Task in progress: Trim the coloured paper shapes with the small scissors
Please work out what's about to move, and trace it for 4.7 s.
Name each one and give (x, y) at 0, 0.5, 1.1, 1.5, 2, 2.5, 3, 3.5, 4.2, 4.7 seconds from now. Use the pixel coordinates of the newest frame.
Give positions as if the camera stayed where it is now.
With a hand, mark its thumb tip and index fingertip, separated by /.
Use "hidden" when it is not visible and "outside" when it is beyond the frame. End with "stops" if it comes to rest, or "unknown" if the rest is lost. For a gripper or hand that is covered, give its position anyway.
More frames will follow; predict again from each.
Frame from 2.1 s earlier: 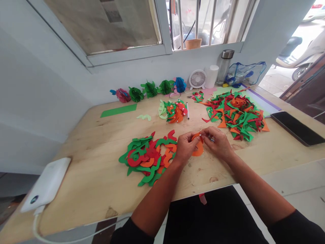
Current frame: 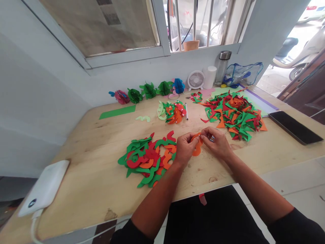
orange paper shape: (197, 145) (199, 144) (203, 143) (209, 148) stops
left hand: (200, 137)/(202, 139) (203, 138)/(201, 143) (203, 142)/(202, 146) (208, 149)/(209, 152) stops
right hand: (202, 137)/(202, 138) (205, 133)/(206, 135) (210, 135)/(208, 136) (211, 136)/(207, 135) (211, 136)/(206, 135) (211, 136)/(207, 135) (211, 136)/(207, 136) (211, 136)/(208, 136) (208, 135)/(208, 136) (207, 133)/(209, 135)

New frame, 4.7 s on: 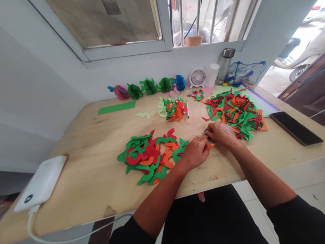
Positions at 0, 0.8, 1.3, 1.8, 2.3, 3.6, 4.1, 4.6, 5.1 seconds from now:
small blue-handled scissors: (209, 137) (213, 139) (215, 141) stops

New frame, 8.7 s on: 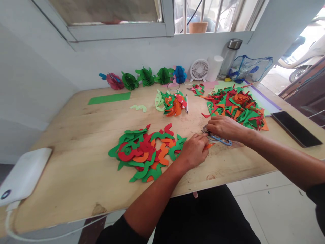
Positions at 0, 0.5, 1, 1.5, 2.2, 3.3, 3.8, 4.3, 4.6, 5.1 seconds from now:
right hand: (208, 131)/(212, 132) (209, 130)/(213, 132) (207, 131)/(210, 132) (208, 129)/(210, 131) (207, 129)/(209, 129) (207, 131)/(211, 131) (207, 130)/(211, 131) (207, 128)/(209, 129) (206, 126)/(208, 128) (206, 123)/(208, 124)

